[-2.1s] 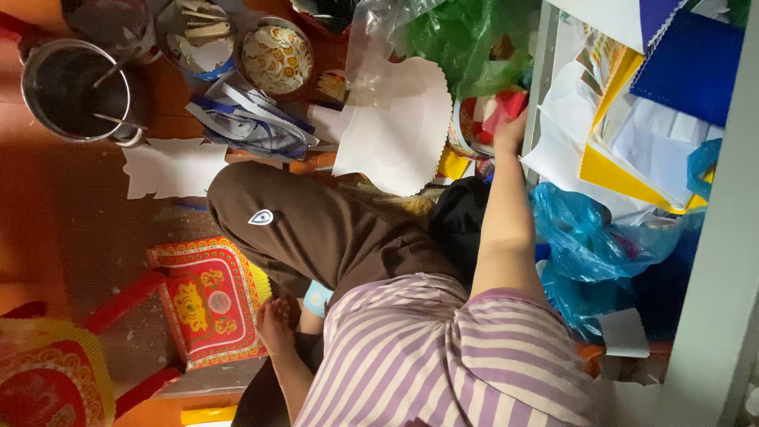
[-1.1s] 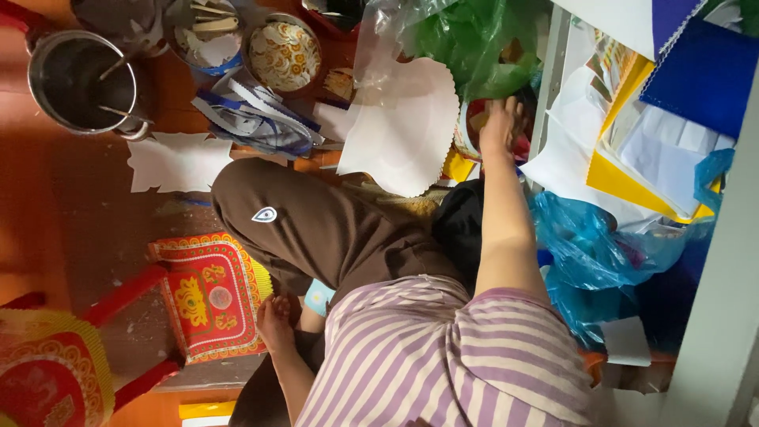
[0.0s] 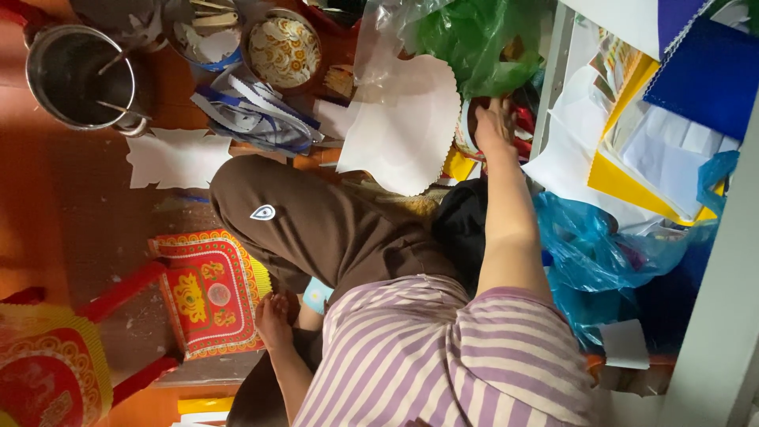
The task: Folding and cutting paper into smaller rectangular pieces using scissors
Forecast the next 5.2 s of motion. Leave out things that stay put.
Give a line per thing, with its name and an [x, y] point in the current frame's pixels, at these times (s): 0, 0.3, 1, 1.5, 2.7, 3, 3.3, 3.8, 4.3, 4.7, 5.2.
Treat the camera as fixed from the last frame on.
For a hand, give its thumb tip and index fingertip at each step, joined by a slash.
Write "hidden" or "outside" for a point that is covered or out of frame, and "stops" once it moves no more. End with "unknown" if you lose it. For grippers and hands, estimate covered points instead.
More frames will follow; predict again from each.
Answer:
red paper scraps: [517, 121] [487, 121] [485, 124] [503, 134] [520, 107] [521, 103] [498, 112] [520, 101] [496, 105] stops
right hand: [482, 126]/[477, 117] [493, 102]/[515, 91] [491, 124]/[486, 127] [467, 184]/[477, 166] [480, 141]/[505, 108] [491, 130]/[506, 104] [506, 120]/[507, 111] [491, 125]/[506, 97] [490, 109]/[498, 107] stops

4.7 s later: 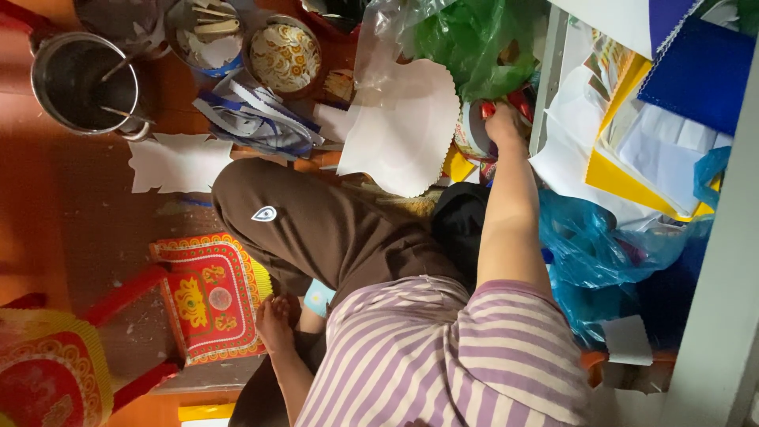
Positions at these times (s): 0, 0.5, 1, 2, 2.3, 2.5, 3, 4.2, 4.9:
decorated red paper horse: [50, 368] [50, 368] [50, 368] [50, 368] [50, 368] [50, 368] [50, 368] outside outside
red paper scraps: [491, 109] [490, 110] hidden hidden hidden hidden hidden hidden [488, 144]
left hand: [266, 297]/[270, 293] [270, 297]/[271, 292] [286, 305]/[276, 295] outside outside outside [177, 402]/[165, 411] [175, 376]/[152, 392] [210, 318]/[173, 314]
right hand: [489, 112]/[493, 113] [484, 110]/[492, 114] [476, 113]/[480, 120] [291, 365]/[279, 369] [287, 334]/[281, 334] [286, 338]/[287, 337] [232, 334]/[235, 333] [124, 327]/[118, 312] [21, 221]/[2, 188]

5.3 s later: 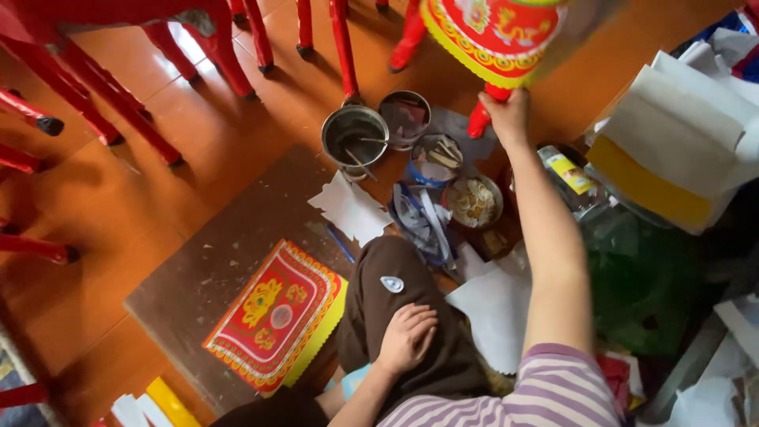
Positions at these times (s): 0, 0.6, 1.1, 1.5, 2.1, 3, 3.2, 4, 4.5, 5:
decorated red paper horse: [496, 36] [551, 49] [557, 33] [503, 127] [503, 127] [503, 127] [503, 127] hidden hidden hidden
left hand: [435, 328]/[438, 323] [429, 316]/[433, 305] [430, 315]/[434, 304] [416, 328]/[421, 314] [395, 342]/[386, 315] [387, 336]/[381, 311] [374, 336]/[374, 312] outside outside outside
right hand: [480, 93]/[489, 91] [488, 122]/[500, 118] [485, 137]/[491, 138] [317, 306]/[300, 296] [393, 287]/[389, 272] [433, 163]/[449, 156] [378, 187]/[378, 176] [322, 265]/[320, 261] [324, 264]/[325, 255] [321, 278]/[320, 272]

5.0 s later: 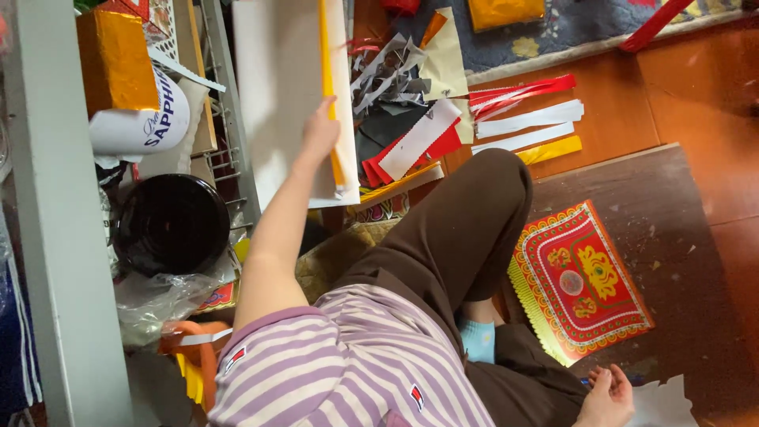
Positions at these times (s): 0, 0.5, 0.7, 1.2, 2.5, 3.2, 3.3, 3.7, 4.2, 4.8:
large folded stack of white-backed paper: [291, 101] [299, 99] [301, 101] [293, 101] [281, 120] [286, 95] [293, 95] stops
left hand: [328, 126]/[335, 98] [356, 132]/[361, 111] [359, 130]/[362, 111] [352, 131]/[353, 124] [321, 138]/[342, 124] [343, 132]/[353, 126] [342, 132]/[354, 126] [351, 135]/[357, 131] [353, 134]/[364, 119] [415, 155]/[420, 130]

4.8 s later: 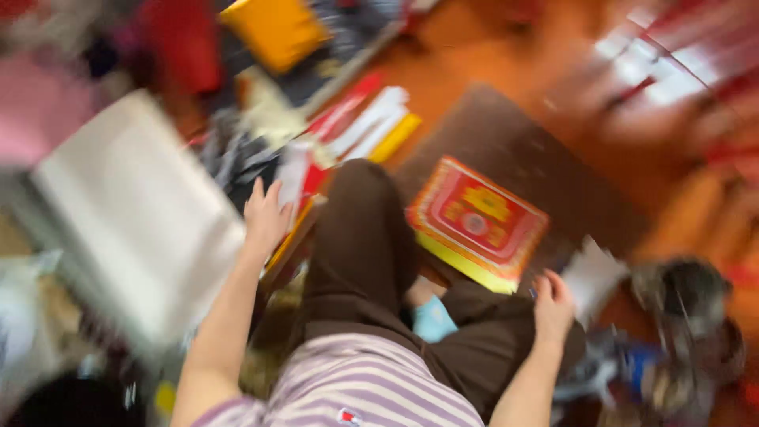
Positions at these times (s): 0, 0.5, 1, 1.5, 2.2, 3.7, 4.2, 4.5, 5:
folded red-and-white paper sheets: hidden hidden hidden hidden hidden hidden [645, 306] [518, 180] [427, 208]
left hand: [288, 204]/[278, 182] [492, 300]/[510, 296] [506, 397]/[539, 409] [513, 395]/[531, 404] [522, 394]/[540, 404] [497, 370]/[520, 379] [456, 303]/[468, 299] [376, 206]/[397, 198] [358, 203]/[356, 182]
right hand: [541, 279]/[546, 272] [557, 340]/[559, 329] [573, 347]/[576, 340] outside outside unknown

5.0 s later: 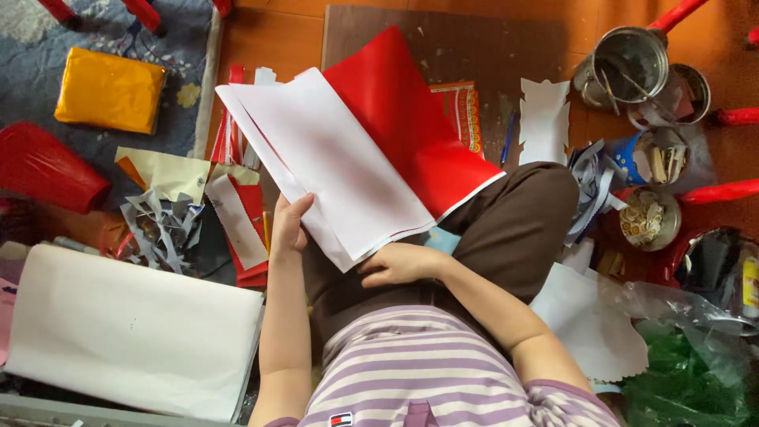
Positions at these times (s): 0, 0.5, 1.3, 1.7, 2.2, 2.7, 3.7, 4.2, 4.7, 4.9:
folded red-and-white paper sheets: [374, 154] [373, 149] [364, 145] [365, 147] [381, 136] [378, 134] [487, 84] outside outside outside
red-and-white paper sheet: [273, 160] [285, 182] [308, 202] [302, 199] [298, 195] [312, 206] [363, 113] [372, 107] [381, 102] [384, 100]
left hand: [312, 194]/[297, 178] [316, 194]/[302, 178] [304, 187]/[301, 181] [322, 189]/[304, 179] [325, 192]/[305, 179] [322, 190]/[302, 173] [323, 178]/[323, 156] unknown
right hand: [362, 282]/[356, 278] [411, 193]/[409, 182] [374, 223]/[389, 231] [365, 238]/[373, 243] [493, 170]/[497, 171] [373, 159]/[375, 156] [577, 119]/[592, 81] outside outside outside

